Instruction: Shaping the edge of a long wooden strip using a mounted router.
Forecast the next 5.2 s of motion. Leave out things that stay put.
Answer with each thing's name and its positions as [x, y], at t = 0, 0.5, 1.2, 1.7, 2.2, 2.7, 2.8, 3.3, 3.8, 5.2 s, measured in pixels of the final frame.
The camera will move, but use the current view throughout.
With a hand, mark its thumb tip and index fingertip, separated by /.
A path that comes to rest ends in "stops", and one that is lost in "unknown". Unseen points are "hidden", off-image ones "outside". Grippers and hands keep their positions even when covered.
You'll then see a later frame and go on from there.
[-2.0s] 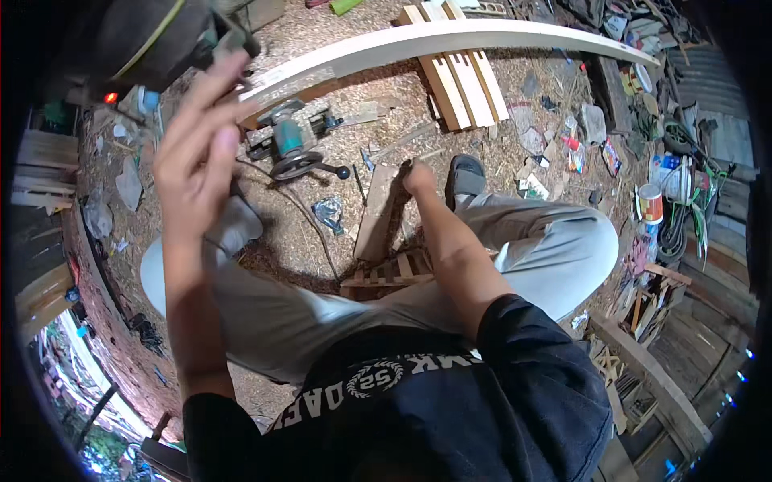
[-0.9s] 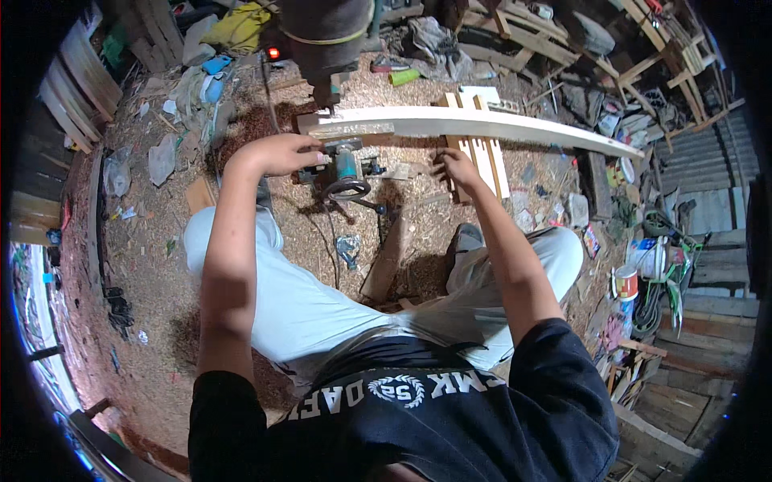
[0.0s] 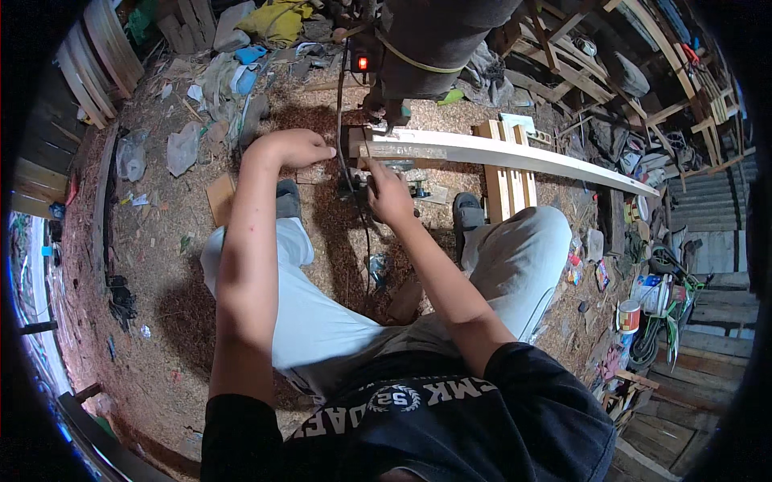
thin flat metal blade: [368, 152] [371, 149] [447, 165] [394, 160] [407, 154] [405, 157] [383, 171] [454, 193] hidden hidden
left hand: [335, 156]/[322, 153] [350, 156]/[335, 147] [336, 162]/[324, 149] [333, 164]/[321, 152] [338, 163]/[325, 151] [340, 163]/[328, 154] [341, 163]/[328, 153] [341, 164]/[329, 153] [351, 164]/[339, 156] [349, 175]/[341, 163]
right hand: [373, 180]/[372, 159] [376, 181]/[373, 152] [442, 181]/[455, 166] [405, 181]/[403, 167] [409, 179]/[409, 165] [406, 179]/[410, 165] [393, 183]/[392, 168] [453, 209]/[456, 204] [423, 208]/[414, 220] [412, 221]/[416, 230]

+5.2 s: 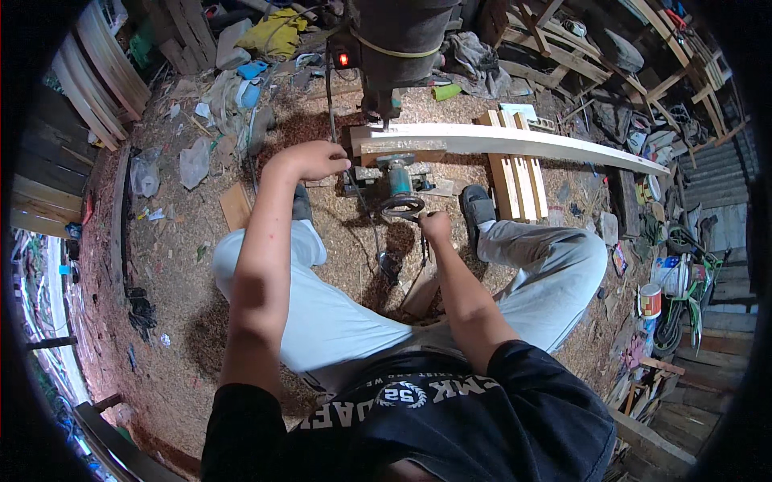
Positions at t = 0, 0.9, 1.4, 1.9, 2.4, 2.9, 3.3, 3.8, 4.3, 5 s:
black crank handle with ball knob: [417, 219] [420, 219] [419, 220] [420, 220] [420, 219] [424, 219] [434, 224] stops
left hand: [350, 167]/[343, 158] [361, 170]/[359, 156] [363, 173]/[360, 158] [364, 166]/[363, 156] [370, 146]/[368, 141] [384, 127]/[392, 111] [415, 119]/[426, 84] [429, 121]/[440, 93] [386, 94]/[383, 50] [377, 84]/[369, 32]
right hand: [421, 214]/[426, 223] [420, 214]/[425, 222] [421, 214]/[423, 222] [422, 213]/[424, 222] [422, 214]/[426, 222] [424, 208]/[423, 221] [461, 81]/[458, 92] outside outside outside

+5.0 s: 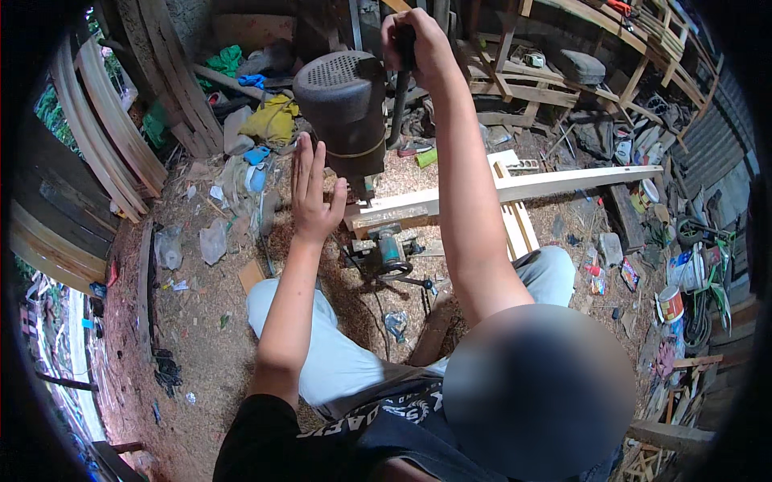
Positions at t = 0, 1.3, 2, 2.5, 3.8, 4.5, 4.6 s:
long feed lever with black grip: [405, 46] [425, 82] [431, 99] [419, 99] hidden hidden hidden
left hand: [339, 178]/[321, 140] [338, 171]/[333, 127] [348, 162]/[331, 120] [326, 164]/[320, 122] [260, 209]/[275, 186] [255, 204]/[278, 182] [252, 209]/[270, 185]
right hand: [404, 15]/[389, 38] [435, 75]/[413, 91] [440, 94]/[415, 110] [398, 143]/[436, 106] [419, 267]/[423, 272] [414, 277]/[422, 282] [410, 278]/[419, 283]

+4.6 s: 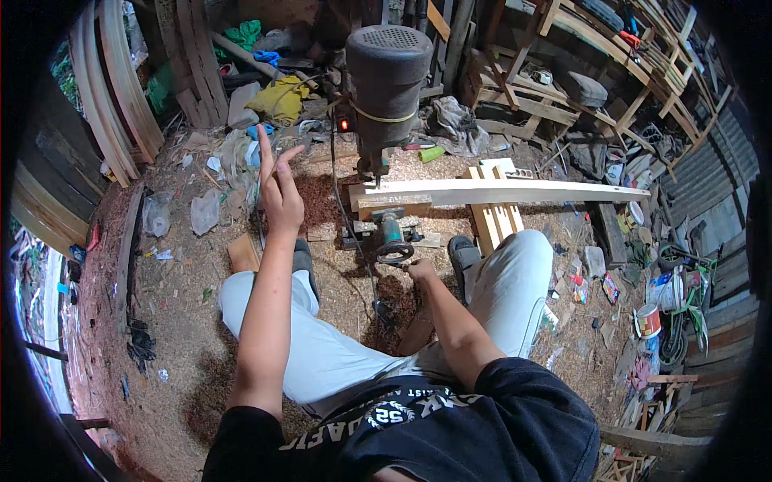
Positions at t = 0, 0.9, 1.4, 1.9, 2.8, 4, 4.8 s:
black crank handle with ball knob: [409, 266] [404, 271] [382, 270] [365, 273] [387, 270] stops
long feed lever with black grip: hidden hidden hidden hidden hidden outside [442, 18]
left hand: [283, 157]/[300, 142] [283, 158]/[304, 147] [259, 161]/[282, 152] [261, 164]/[280, 158] [309, 149]/[321, 146] [399, 151]/[383, 108] [386, 122]/[373, 81]
right hand: [404, 267]/[412, 272] [402, 264]/[395, 265] [384, 258]/[382, 261] [375, 263]/[371, 265] [382, 262]/[382, 263] outside outside/[435, 8]

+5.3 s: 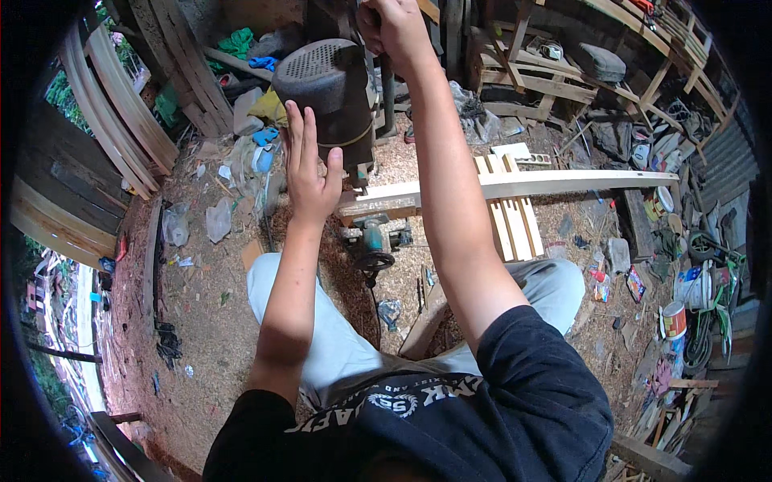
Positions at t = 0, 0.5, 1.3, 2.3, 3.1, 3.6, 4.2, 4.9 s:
long feed lever with black grip: [379, 24] [387, 38] [385, 39] hidden hidden hidden hidden hidden
left hand: [334, 146]/[312, 105] [336, 146]/[314, 106] [325, 149]/[305, 111] [318, 149]/[300, 114] [297, 144]/[281, 116] [287, 149]/[275, 122] [294, 145]/[282, 119] [299, 144]/[286, 122]
right hand: [369, 2]/[363, 16] [373, 11]/[362, 29] [384, 67]/[388, 65] [407, 261]/[410, 263] [406, 239]/[417, 238] stops

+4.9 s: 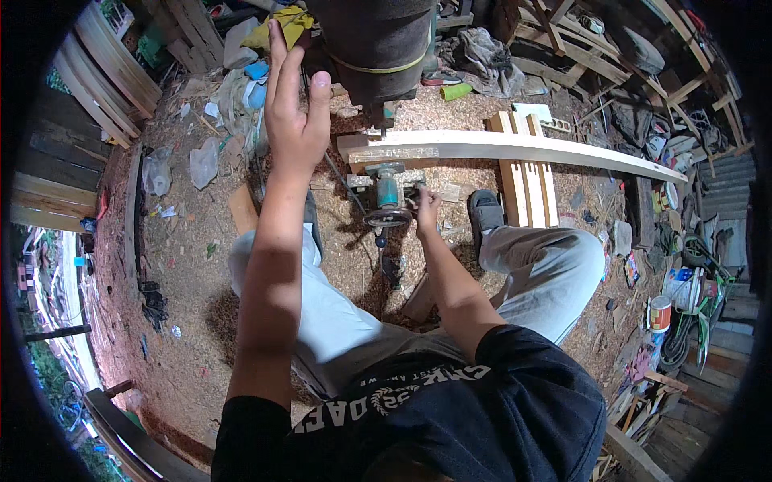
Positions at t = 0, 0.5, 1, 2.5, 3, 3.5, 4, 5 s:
long feed lever with black grip: hidden hidden hidden outside outside outside outside [549, 17]
left hand: [326, 72]/[307, 42] [324, 73]/[305, 39] [327, 73]/[305, 41] [410, 108]/[385, 45] [383, 87]/[348, 27] unknown
right hand: [417, 189]/[427, 191] [408, 192]/[425, 191] [410, 192]/[431, 190] outside outside outside outside [544, 5]/[500, 22]

